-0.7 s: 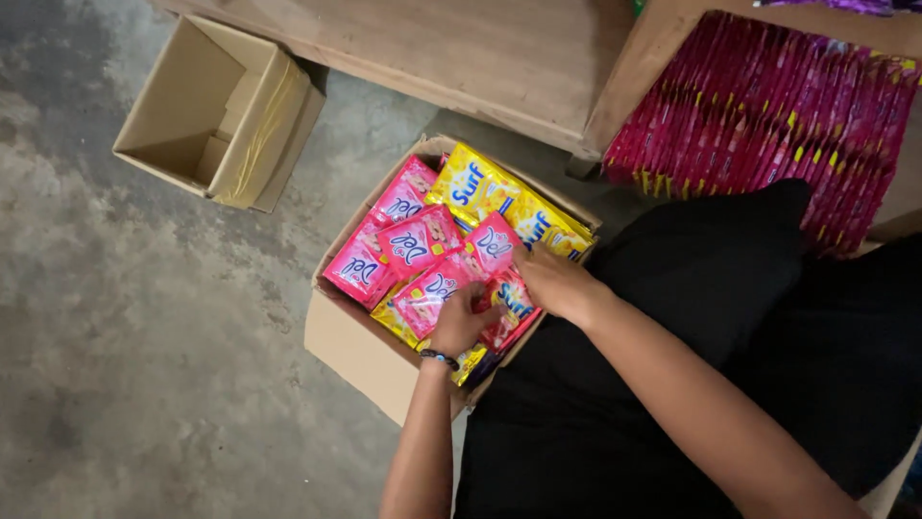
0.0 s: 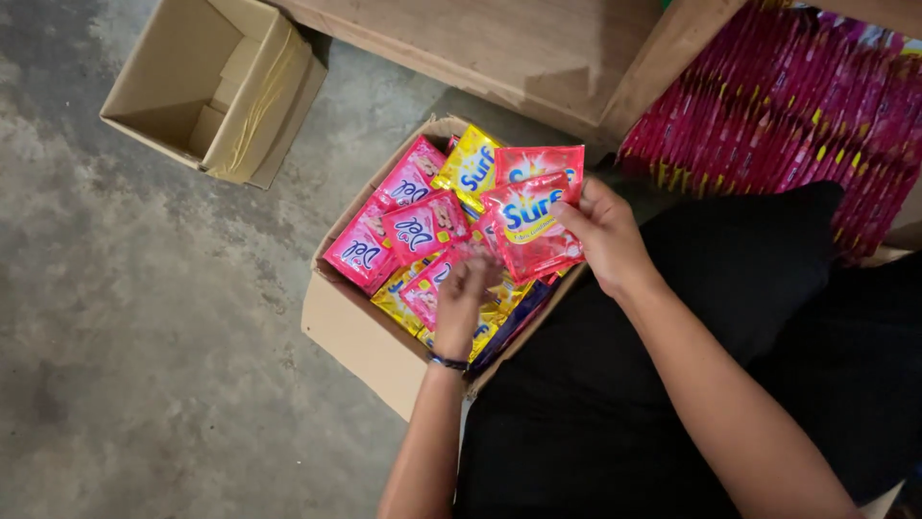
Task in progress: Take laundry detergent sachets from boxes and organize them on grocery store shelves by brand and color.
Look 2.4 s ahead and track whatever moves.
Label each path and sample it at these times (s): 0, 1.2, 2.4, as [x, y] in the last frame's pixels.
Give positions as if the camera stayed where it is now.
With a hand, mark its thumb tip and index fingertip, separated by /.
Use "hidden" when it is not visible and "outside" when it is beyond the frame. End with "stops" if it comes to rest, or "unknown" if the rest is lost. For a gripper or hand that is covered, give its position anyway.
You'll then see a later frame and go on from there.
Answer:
left hand: [477, 262]/[494, 263] [510, 227]/[485, 196] unknown
right hand: [552, 207]/[546, 190] [566, 220]/[561, 192] unknown

